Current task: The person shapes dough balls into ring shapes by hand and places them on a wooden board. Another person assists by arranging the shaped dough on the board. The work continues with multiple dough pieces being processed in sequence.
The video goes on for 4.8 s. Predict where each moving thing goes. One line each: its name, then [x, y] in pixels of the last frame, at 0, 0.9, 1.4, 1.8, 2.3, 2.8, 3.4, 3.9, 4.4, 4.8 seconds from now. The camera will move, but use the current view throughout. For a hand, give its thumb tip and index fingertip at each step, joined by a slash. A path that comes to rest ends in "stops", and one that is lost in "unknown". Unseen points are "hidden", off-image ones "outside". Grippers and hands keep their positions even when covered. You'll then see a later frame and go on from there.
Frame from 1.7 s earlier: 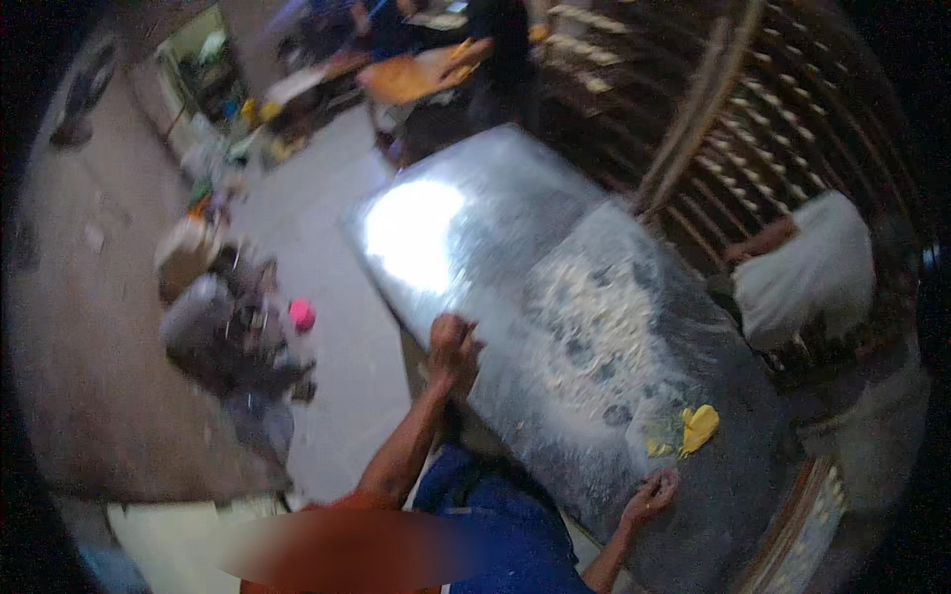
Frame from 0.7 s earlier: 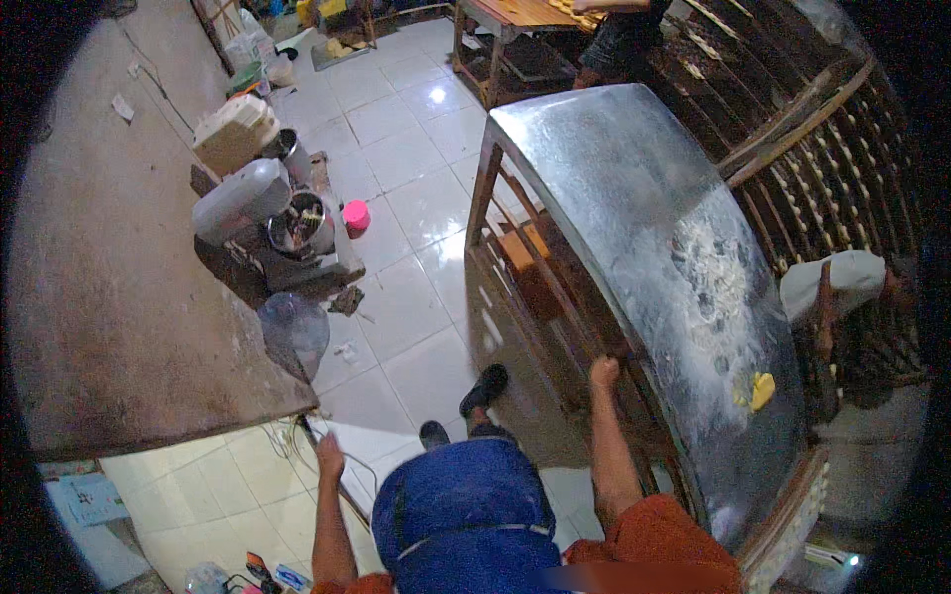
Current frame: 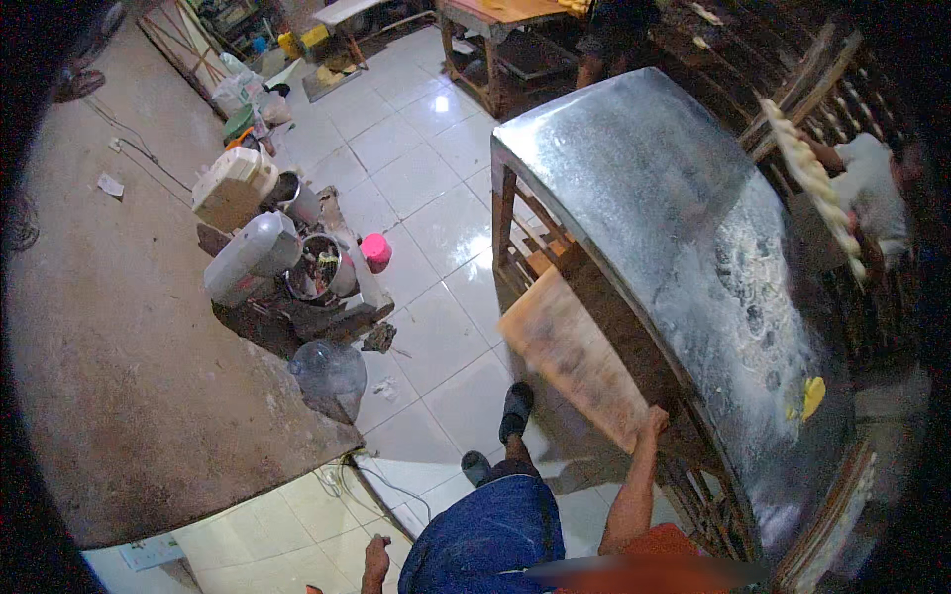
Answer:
large bare wooden board: [576, 353] [350, 434] [281, 314] [264, 281] [237, 280] [217, 297] [229, 314] [256, 217] [377, 90] [562, 109]
round dough ball: hidden hidden [604, 136] [604, 136] [604, 136] [602, 136] [612, 118] [624, 95] hidden hidden
left hand: [375, 534]/[389, 540] [332, 513]/[321, 505] [335, 392]/[326, 389] [340, 344]/[334, 347] [337, 332]/[333, 335] [318, 325]/[317, 330] [313, 330]/[316, 336] [303, 301]/[307, 307] [268, 235]/[278, 241] [376, 127]/[377, 139]
right hand: [660, 401]/[665, 404] [483, 486]/[481, 472] [559, 206]/[574, 183] [552, 206]/[570, 182] [554, 165]/[588, 140] [592, 149]/[594, 140] [588, 158]/[607, 127] [467, 242]/[442, 235] [523, 235]/[543, 208] [623, 250]/[634, 243]

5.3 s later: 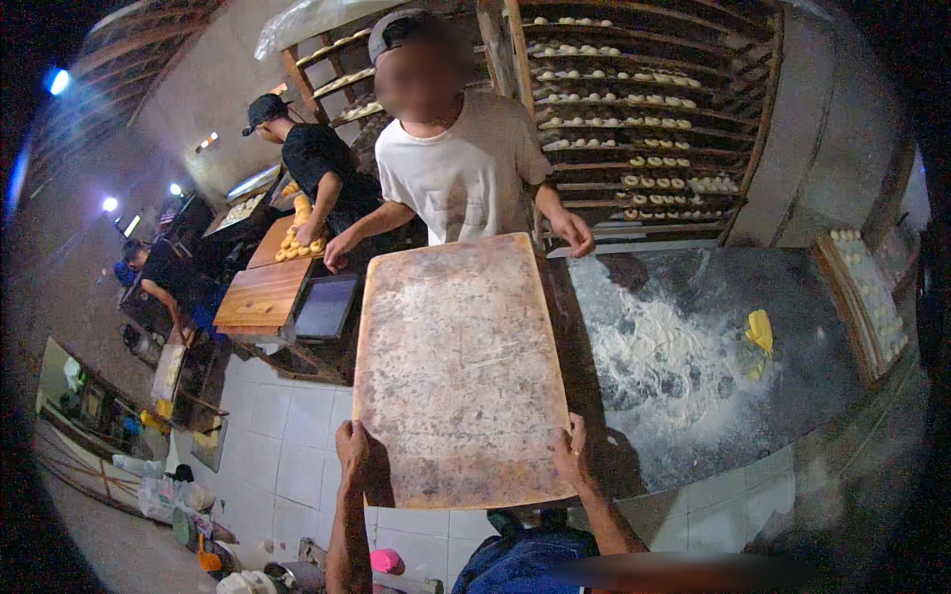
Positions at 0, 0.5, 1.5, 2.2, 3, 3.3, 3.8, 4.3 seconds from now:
large bare wooden board: [458, 371] [444, 373] [396, 456] [500, 593] [591, 549] hidden hidden hidden
left hand: [356, 423]/[359, 435] [416, 420]/[396, 390] [325, 552]/[320, 551] outside [509, 536]/[494, 529] [470, 500]/[459, 490] [467, 537]/[465, 529] [477, 487]/[459, 481]
right hand: [557, 433]/[566, 418] [492, 425]/[493, 383] [502, 524]/[531, 488] [605, 570]/[608, 562] [663, 483]/[669, 475] [634, 484]/[640, 478] [582, 535]/[583, 527] [519, 495]/[527, 473]

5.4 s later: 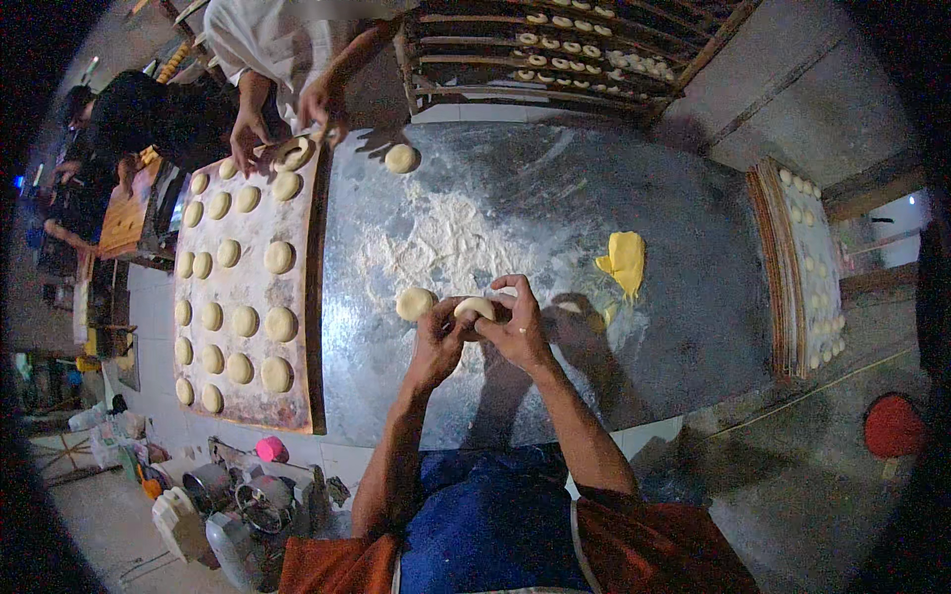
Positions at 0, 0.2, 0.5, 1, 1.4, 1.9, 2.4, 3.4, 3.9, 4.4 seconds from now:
flattened dough piece: [474, 309] [466, 344] [432, 348] [369, 390] [353, 423] [328, 450] [293, 410] stops
flattened dough piece: [276, 374] [276, 374] [276, 374] [276, 374] [276, 374] [276, 374] [276, 374] [467, 333] [481, 336] [466, 358]
flattened dough piece: [239, 368] [239, 368] [239, 368] [239, 368] [239, 368] [239, 368] [239, 368] [275, 360] hidden hidden
left hand: [473, 311]/[473, 301] [462, 340]/[456, 310] [406, 338]/[409, 333] [346, 369]/[368, 380] [327, 403]/[343, 407] [317, 427]/[322, 430] [280, 406]/[285, 406] [303, 361]/[284, 357] [478, 344]/[477, 338] [455, 369]/[442, 332]
right hand: [480, 324]/[492, 292] [490, 323]/[467, 306] [461, 313]/[437, 330] [369, 371]/[389, 376] [340, 416]/[366, 413] [311, 452]/[340, 446] [296, 427]/[298, 402] [455, 343]/[458, 322] [490, 346]/[501, 327] [480, 342]/[468, 331]

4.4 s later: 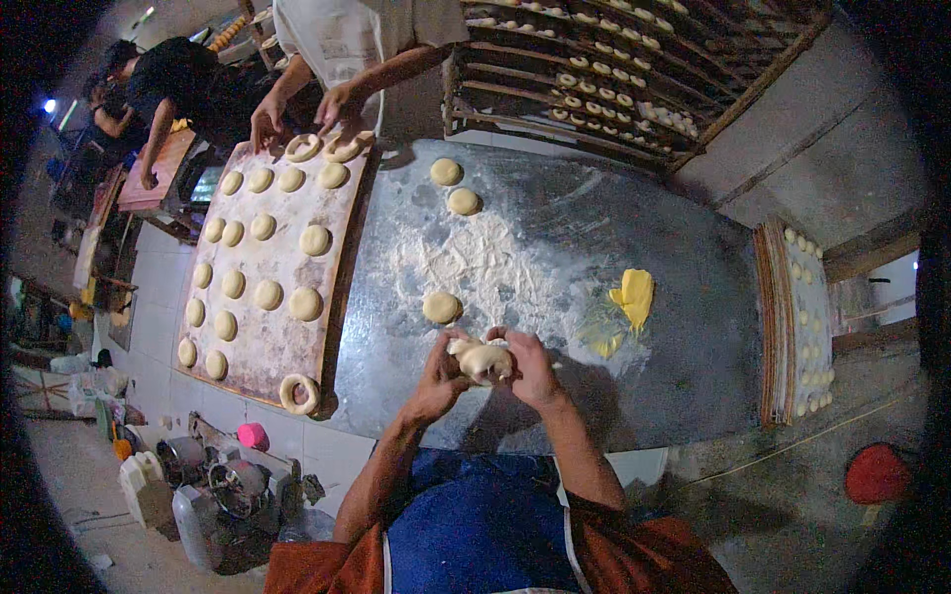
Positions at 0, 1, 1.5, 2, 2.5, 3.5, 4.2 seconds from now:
flattened dough piece: [484, 361] [405, 370] [366, 375] [308, 380] [304, 346] stops
flattened dough piece: [305, 303] [305, 303] [305, 303] [305, 303] [305, 303] [499, 295] [523, 334]
flattened dough piece: [267, 294] [267, 294] [267, 294] [267, 294] [267, 294] [440, 279] [447, 272]
left hand: [474, 369]/[466, 334] [380, 343]/[386, 351] [352, 348]/[362, 358] [301, 355]/[304, 363] [297, 339]/[289, 333] [446, 275]/[429, 253] [512, 338]/[505, 309]
right hand: [498, 349]/[487, 339] [407, 353]/[419, 368] [368, 374]/[367, 365] [302, 379]/[312, 373] [316, 309]/[306, 285] [503, 298]/[516, 289] [543, 305]/[521, 294]

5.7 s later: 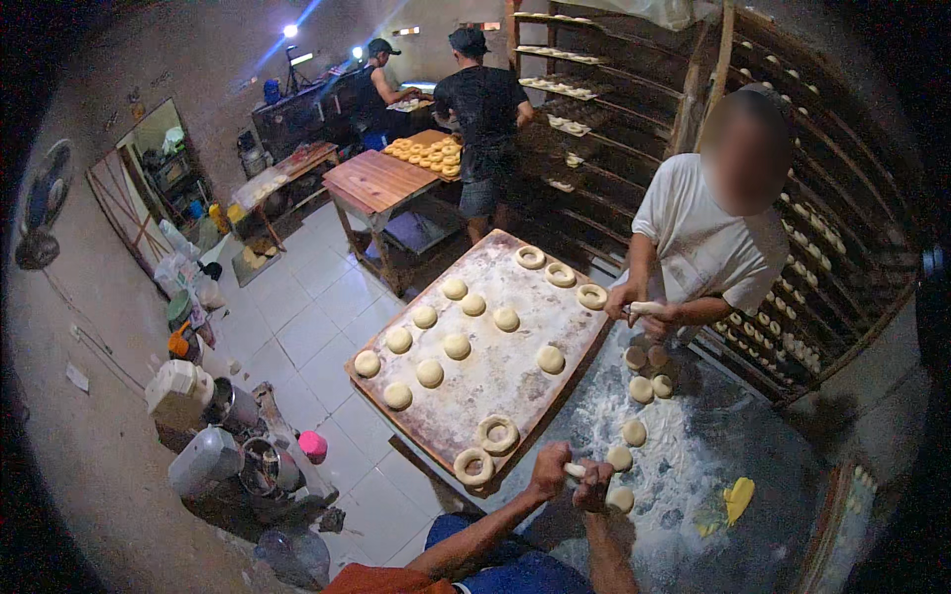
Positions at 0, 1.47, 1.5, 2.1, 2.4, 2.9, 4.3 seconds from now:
flattened dough piece: [575, 471] [437, 431] stops
flattened dough piece: [429, 373] [427, 376] [427, 378] [658, 508] [665, 509] [669, 509] [549, 468]
flattened dough piece: [397, 395] [397, 395] [398, 398] [597, 461] [644, 477] stops
left hand: [568, 452]/[562, 460] [412, 411]/[400, 400] [405, 406]/[392, 395] [592, 464]/[587, 446] [651, 504]/[649, 492] [662, 504]/[658, 489] [538, 444]/[540, 454]
right hand: [595, 473]/[596, 468] [431, 381]/[430, 368] [433, 384]/[433, 371] [648, 506]/[655, 501] [653, 516]/[665, 513] [661, 520]/[671, 497] [562, 477]/[569, 475]

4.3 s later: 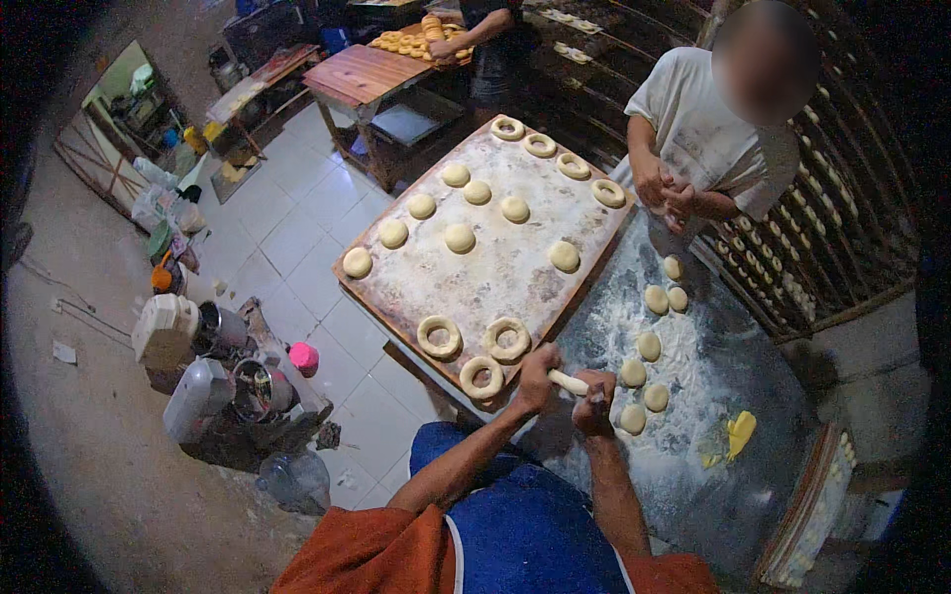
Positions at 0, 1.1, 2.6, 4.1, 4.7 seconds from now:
flattened dough piece: [633, 371] [633, 371] [651, 407] [554, 373] [556, 290]
flattened dough piece: [568, 383] [478, 301] stops
left hand: [551, 352]/[553, 364] [473, 291]/[464, 280] [645, 404]/[648, 386] [539, 339]/[546, 353] [539, 275]/[532, 278]
right hand: [578, 392]/[583, 390] [522, 337]/[537, 311] [683, 397]/[659, 388] [560, 372]/[562, 369] [551, 303]/[564, 290]

